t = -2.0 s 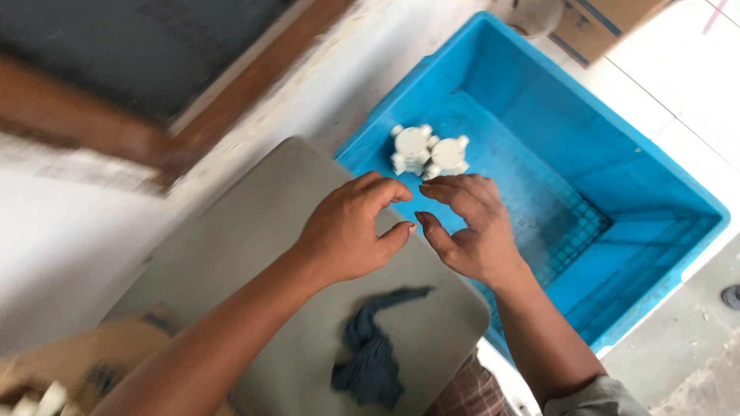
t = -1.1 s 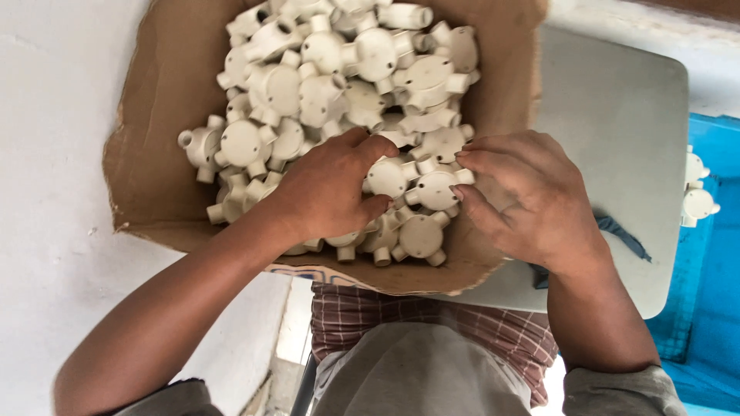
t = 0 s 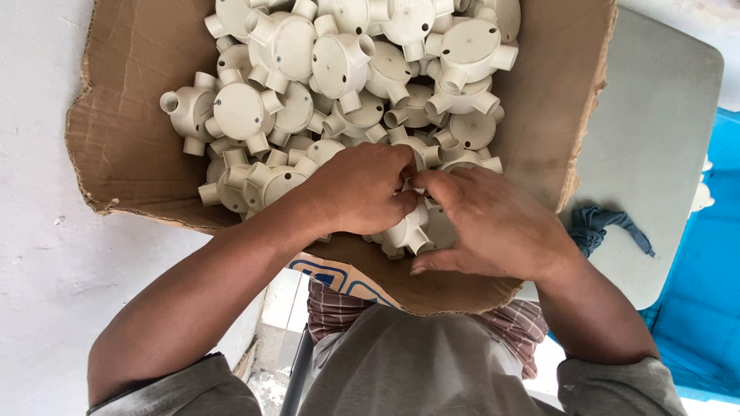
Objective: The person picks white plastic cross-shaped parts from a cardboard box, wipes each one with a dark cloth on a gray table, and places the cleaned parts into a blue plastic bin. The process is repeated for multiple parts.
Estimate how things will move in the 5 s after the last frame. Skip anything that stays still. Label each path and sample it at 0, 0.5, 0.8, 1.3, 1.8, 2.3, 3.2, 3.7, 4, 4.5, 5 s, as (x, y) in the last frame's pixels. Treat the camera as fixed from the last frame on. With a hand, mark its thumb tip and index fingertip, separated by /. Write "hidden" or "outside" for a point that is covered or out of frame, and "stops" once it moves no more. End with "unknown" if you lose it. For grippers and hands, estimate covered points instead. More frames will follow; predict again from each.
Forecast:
white plastic cross-shaped part: (405, 220) (404, 204) (496, 248) (651, 340) (533, 245) (542, 240) (554, 236) (548, 239) stops
dark blue cloth: (590, 229) (590, 229) (590, 229) (590, 229) (581, 250) (594, 249) (577, 233) (561, 256) (572, 235) (567, 243) (554, 256)
left hand: (412, 199)/(404, 186) (397, 260)/(418, 148) (465, 325)/(492, 190) (666, 406)/(699, 331) (528, 262)/(551, 228) (532, 274)/(560, 215) (536, 268)/(557, 214) (535, 271)/(557, 216) (538, 271)/(559, 216) (534, 269)/(557, 217) (532, 261)/(546, 217)
right hand: (416, 273)/(417, 188) (423, 254)/(435, 159) (504, 324)/(575, 203) (619, 403)/(719, 328) (564, 284)/(597, 250) (582, 257)/(609, 242) (567, 232)/(592, 219) (553, 258)/(564, 246) (571, 229)/(586, 219) (557, 237)/(575, 228) (543, 252)/(560, 244)

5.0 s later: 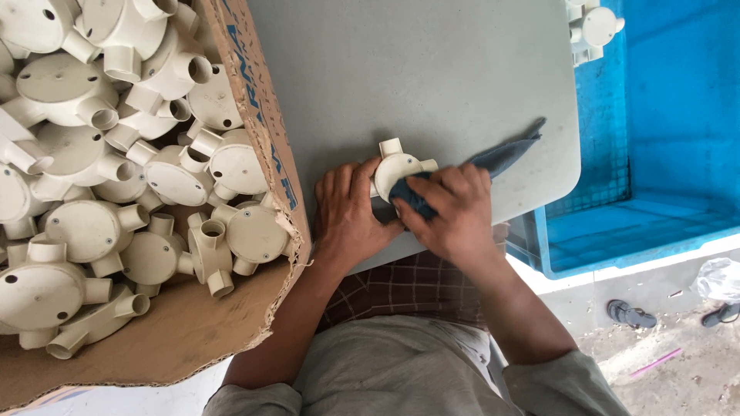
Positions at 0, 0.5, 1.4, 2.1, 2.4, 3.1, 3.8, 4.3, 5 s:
dark blue cloth: (422, 193) (412, 189) (405, 193) (410, 202) (464, 167) (430, 167) (432, 168) (430, 171) (439, 179)
right hand: (399, 198)/(409, 182) (387, 195)/(398, 178) (379, 196)/(384, 182) (387, 210)/(389, 194) (436, 184)/(447, 160) (413, 177)/(410, 154) (410, 172)/(400, 155) (399, 179)/(391, 163) (420, 190)/(410, 179)

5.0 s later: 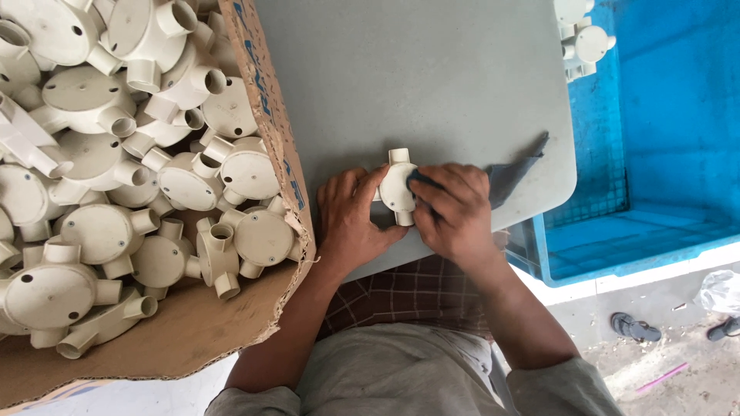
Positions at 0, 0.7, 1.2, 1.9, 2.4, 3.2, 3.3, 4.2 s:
right hand: (421, 196)/(412, 186) (420, 202)/(412, 191) (403, 207)/(393, 192) (410, 196)/(402, 184) (414, 173)/(406, 161) (412, 166)/(401, 160) (409, 184)/(398, 176) (427, 192)/(417, 188)

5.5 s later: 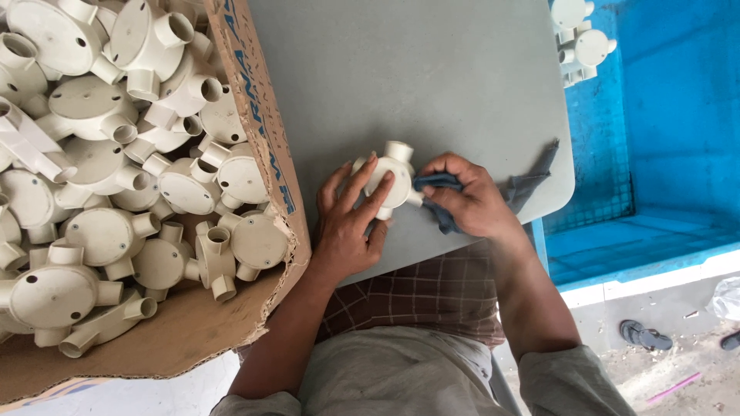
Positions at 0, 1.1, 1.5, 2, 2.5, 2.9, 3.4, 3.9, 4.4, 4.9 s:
white plastic cross-shaped part: (388, 183) (385, 187) (379, 189) (378, 190) (373, 189) (381, 186) (374, 188) stops
dark blue cloth: (445, 196) (432, 187) (425, 196) (417, 196) (427, 205) (438, 206) (428, 221) (426, 205) (416, 195) (416, 194)
left hand: (392, 214)/(396, 178) (403, 222)/(395, 188) (394, 206)/(390, 194) (390, 206)/(388, 191) (391, 208)/(381, 192) (391, 208)/(390, 197) (400, 213)/(395, 186) (397, 212)/(399, 181) (387, 205)/(392, 191) (387, 204)/(372, 179)
right hand: (426, 189)/(423, 180) (415, 202)/(407, 193) (416, 201)/(409, 190) (409, 218)/(398, 216) (410, 194)/(406, 187) (424, 190)/(424, 180) (411, 224)/(399, 217) (415, 210)/(403, 208) (410, 217)/(393, 211) (412, 210)/(399, 210)

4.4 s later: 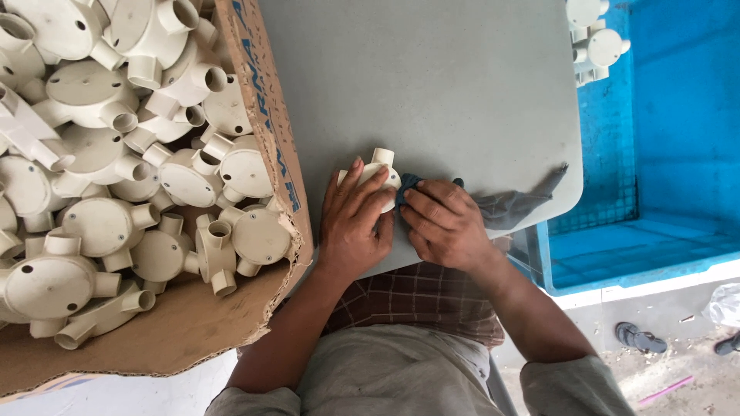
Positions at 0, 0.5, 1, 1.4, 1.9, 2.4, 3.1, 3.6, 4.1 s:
dark blue cloth: (421, 194) (421, 193) (428, 212) (449, 206) (435, 218) (434, 211) (429, 207) (423, 200) (420, 200)
left hand: (391, 203)/(397, 189) (391, 203)/(377, 177) (390, 205)/(379, 184) (391, 202)/(391, 188) (404, 217)/(393, 188) (400, 208)/(398, 179) (391, 202)/(389, 186) (401, 204)/(396, 179) (396, 203)/(394, 182)
right hand: (414, 216)/(398, 210) (416, 210)/(403, 209) (411, 201)/(409, 182) (444, 190)/(451, 168) (418, 218)/(413, 204) (415, 200)/(409, 195) (419, 198)/(407, 188) (418, 200)/(410, 198) (411, 203)/(401, 191)

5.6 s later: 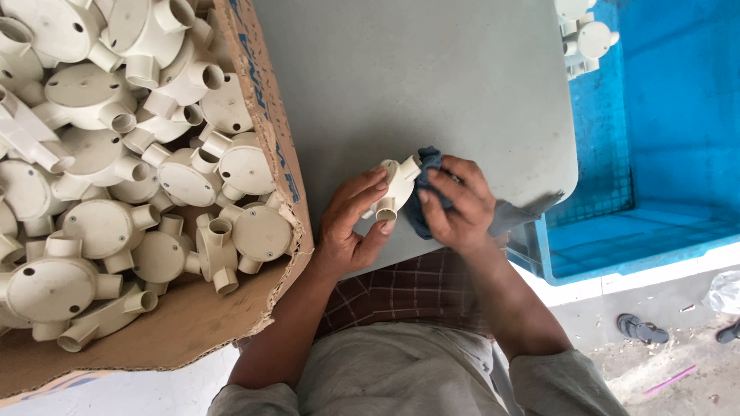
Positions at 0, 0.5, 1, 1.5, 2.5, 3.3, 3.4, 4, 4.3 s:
white plastic cross-shaped part: (394, 187) (402, 190) (404, 196) (409, 186) (403, 181) (378, 162) (376, 166) (501, 175) (627, 176)
dark blue cloth: (432, 191) (424, 180) (422, 184) (413, 197) (419, 184) (426, 150) (425, 150) (435, 165) (435, 165)
left hand: (390, 218)/(388, 187) (375, 189)/(373, 161) (398, 218)/(393, 162) (413, 222)/(391, 165) (406, 213)/(381, 158) (396, 195)/(351, 156) (398, 201)/(347, 163) (498, 223)/(474, 146) (605, 238)/(591, 129)
right hand: (426, 188)/(431, 172) (415, 192)/(410, 173) (414, 202)/(402, 184) (411, 219)/(395, 207) (400, 216)/(381, 205) (434, 136)/(416, 131) (429, 136)/(414, 130) (525, 193)/(541, 158) (635, 207)/(670, 173)

